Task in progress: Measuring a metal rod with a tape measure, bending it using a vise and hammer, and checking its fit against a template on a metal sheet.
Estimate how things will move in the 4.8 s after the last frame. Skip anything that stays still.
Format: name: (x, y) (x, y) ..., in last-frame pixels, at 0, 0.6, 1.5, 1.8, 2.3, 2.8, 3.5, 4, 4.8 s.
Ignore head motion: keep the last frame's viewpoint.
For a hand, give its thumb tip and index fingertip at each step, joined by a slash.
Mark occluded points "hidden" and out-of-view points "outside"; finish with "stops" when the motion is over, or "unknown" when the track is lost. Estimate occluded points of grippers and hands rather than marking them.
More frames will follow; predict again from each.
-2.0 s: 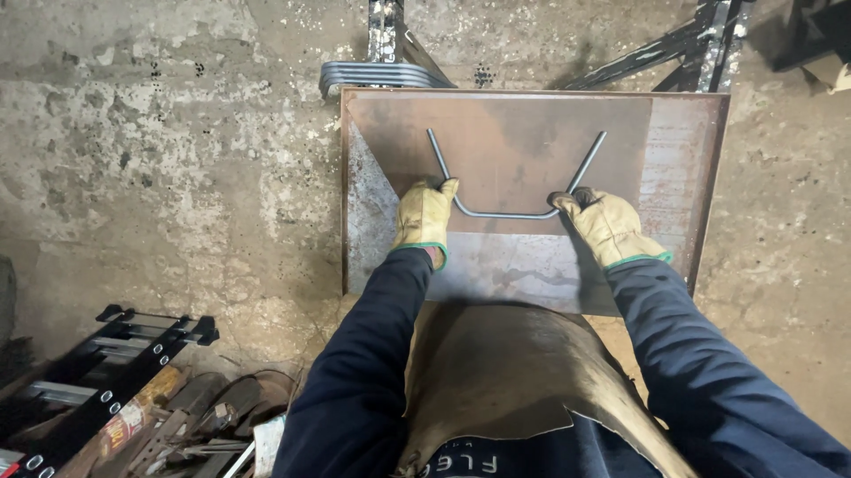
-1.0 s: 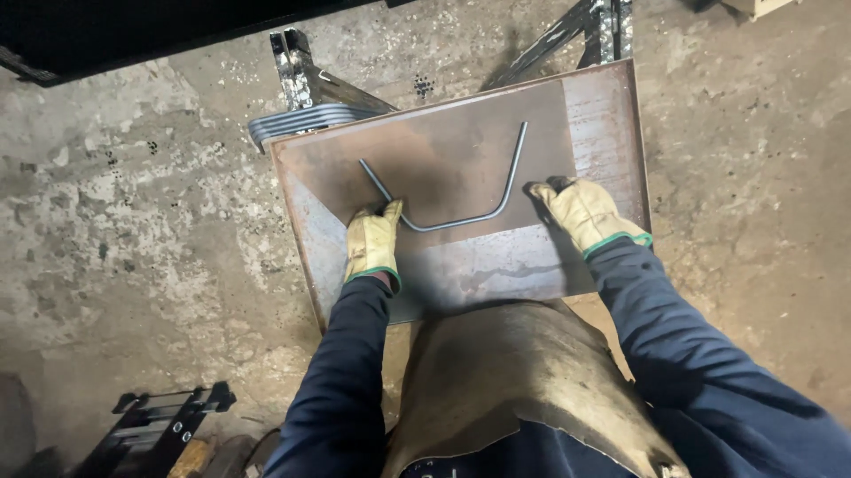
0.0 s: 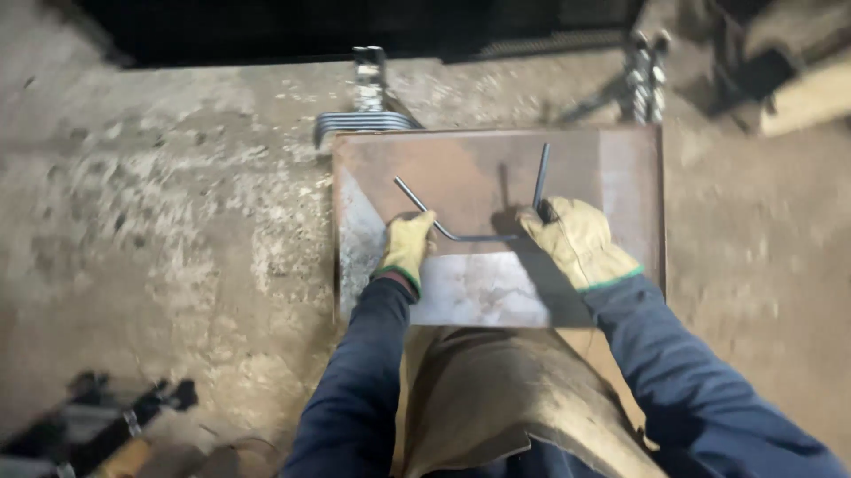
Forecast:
U-shaped bent metal rod: (484, 238) outside outside outside outside outside outside outside outside
left hand: (431, 212)/(432, 226) outside outside outside outside outside outside outside outside
right hand: (522, 220)/(544, 222) outside outside outside outside outside outside outside outside

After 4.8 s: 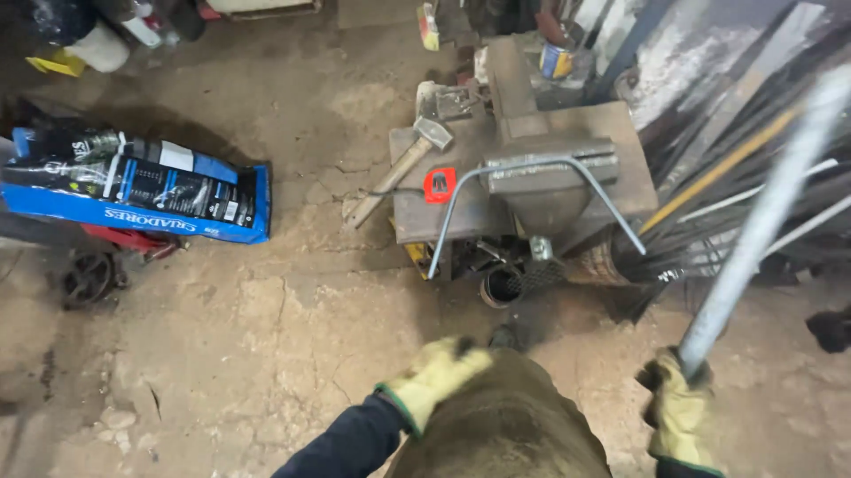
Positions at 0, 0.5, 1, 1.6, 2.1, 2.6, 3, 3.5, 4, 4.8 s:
long steel pipe: (765, 226) (453, 374) (387, 386) (397, 314) (402, 315) (440, 393) (632, 229) (622, 141) (632, 121) (637, 152)
steel vise handle bar: (540, 250) (540, 250) (540, 250) (540, 250) (540, 250) (540, 250) (540, 250) (540, 250) (540, 250) (570, 252)
left hand: (480, 349)/(473, 337) outside/(361, 463) unknown
right hand: (656, 351)/(660, 348) (447, 389)/(435, 372) (383, 365)/(379, 362) (363, 373)/(366, 375) (373, 380)/(369, 379) (458, 398)/(450, 390) (585, 323)/(603, 323) (623, 225)/(650, 227) (627, 219)/(665, 198) (589, 230)/(596, 227)

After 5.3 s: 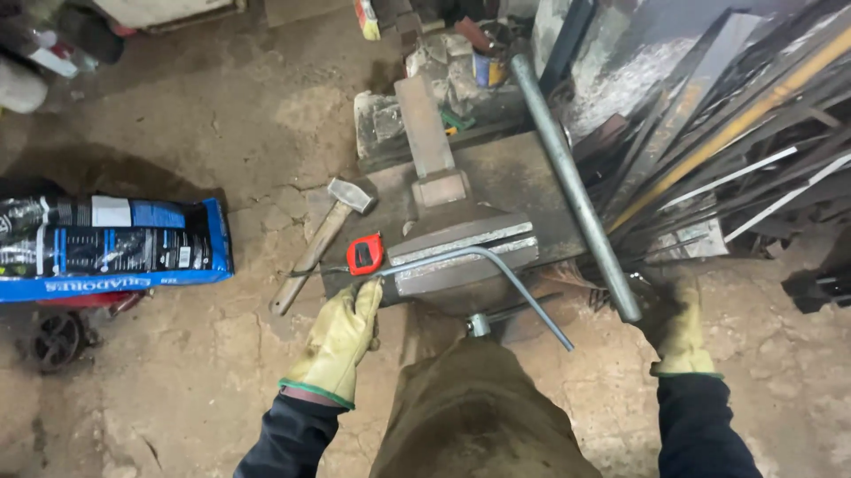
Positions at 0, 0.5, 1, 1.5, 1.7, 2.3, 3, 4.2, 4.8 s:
U-shaped bent metal rod: (428, 260) (432, 257) (438, 254) (439, 266) (443, 271) outside outside outside outside
steel vise handle bar: (525, 308) (525, 308) (538, 304) (485, 336) (476, 335) (492, 446) hidden hidden hidden
left hand: (376, 281)/(375, 294) (376, 274)/(371, 273) (384, 264)/(384, 274) (384, 271)/(393, 286) (374, 273)/(384, 292) outside outside outside outside
right hand: (695, 284)/(645, 272) (597, 299)/(578, 310) (589, 273)/(571, 286) (547, 314)/(548, 301) (514, 331)/(525, 314) outside outside outside outside

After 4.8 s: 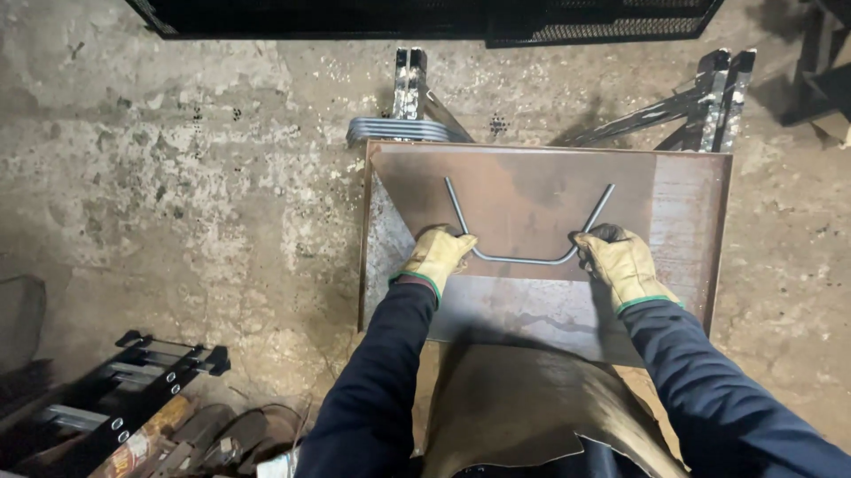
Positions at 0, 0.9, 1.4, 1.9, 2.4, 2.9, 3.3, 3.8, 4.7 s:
U-shaped bent metal rod: (520, 260) (521, 262) (522, 265) (521, 263) (521, 263) (521, 258) (513, 325) (527, 350) (529, 360)
left hand: (474, 237)/(463, 254) (474, 246)/(467, 256) (478, 245)/(464, 259) (477, 245)/(463, 259) (478, 244)/(462, 256) (475, 233)/(458, 253) (480, 302)/(468, 315) (481, 327)/(472, 347) (482, 319)/(475, 331)
right hand: (574, 236)/(583, 248) (578, 236)/(585, 245) (571, 242)/(587, 253) (573, 240)/(589, 245) (571, 241)/(587, 243) (568, 236)/(593, 239) (560, 314)/(575, 320) (575, 335)/(591, 349) (577, 340)/(591, 352)

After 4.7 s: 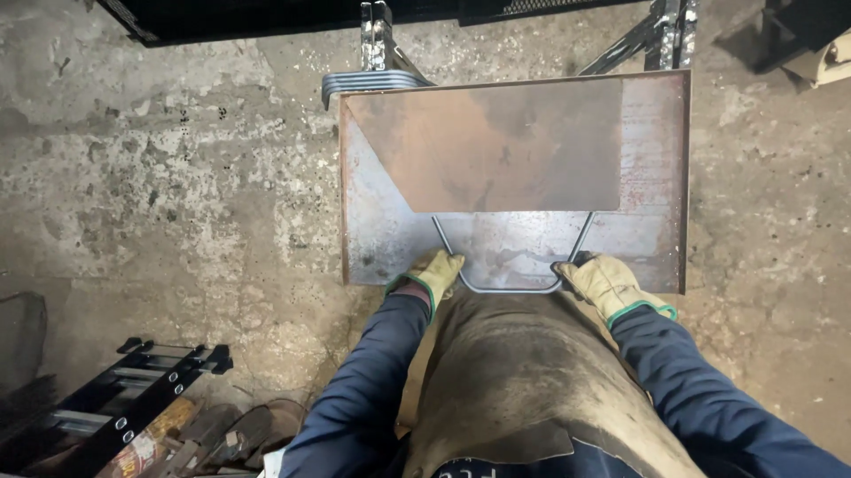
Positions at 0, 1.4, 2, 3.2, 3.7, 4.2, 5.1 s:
U-shaped bent metal rod: (512, 291) (507, 288) (503, 290) outside outside outside outside
left hand: (463, 256)/(458, 270) (436, 274)/(445, 269) (456, 270)/(440, 279) outside outside outside outside
right hand: (557, 264)/(573, 278) (581, 260)/(587, 272) (537, 284)/(550, 277) outside outside outside outside

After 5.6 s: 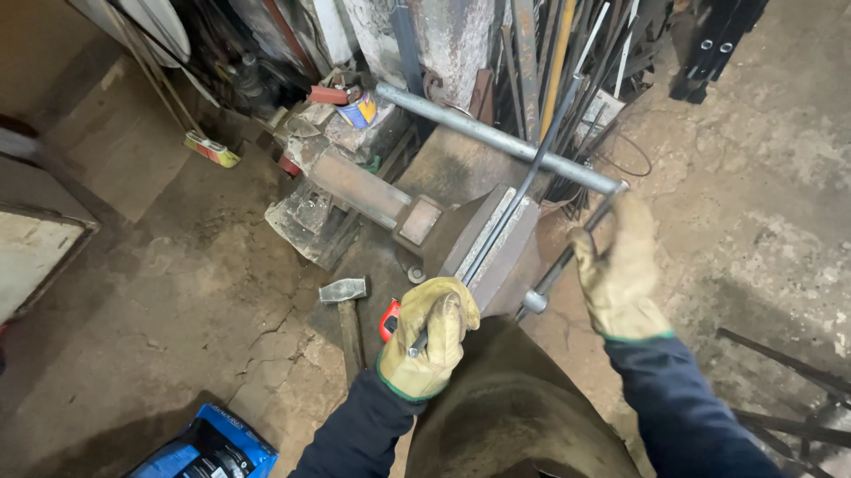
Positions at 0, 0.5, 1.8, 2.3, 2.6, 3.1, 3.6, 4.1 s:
U-shaped bent metal rod: (496, 235) (481, 233) (402, 309) (393, 288) (432, 267) (465, 251) (466, 244) (450, 247)
wooden-handled hammer: (351, 335) (351, 335) (351, 335) (362, 343) (318, 322) (468, 169) (423, 135) (350, 245)
steel vise handle bar: (569, 252) (508, 322) (479, 362) (429, 424) stops
left hand: (458, 300)/(463, 317) (451, 319)/(453, 305) (417, 382)/(409, 330) (371, 404)/(381, 398) (326, 370)/(329, 365) (436, 218)/(430, 194) (406, 182)/(420, 213) (342, 287)/(357, 307)
right hand: (564, 235)/(582, 212) (486, 383)/(493, 380) (463, 428)/(465, 431) (344, 352)/(369, 302) (402, 329)/(396, 327) (453, 316)/(423, 306) (445, 312)/(432, 308) (435, 316)/(408, 299)

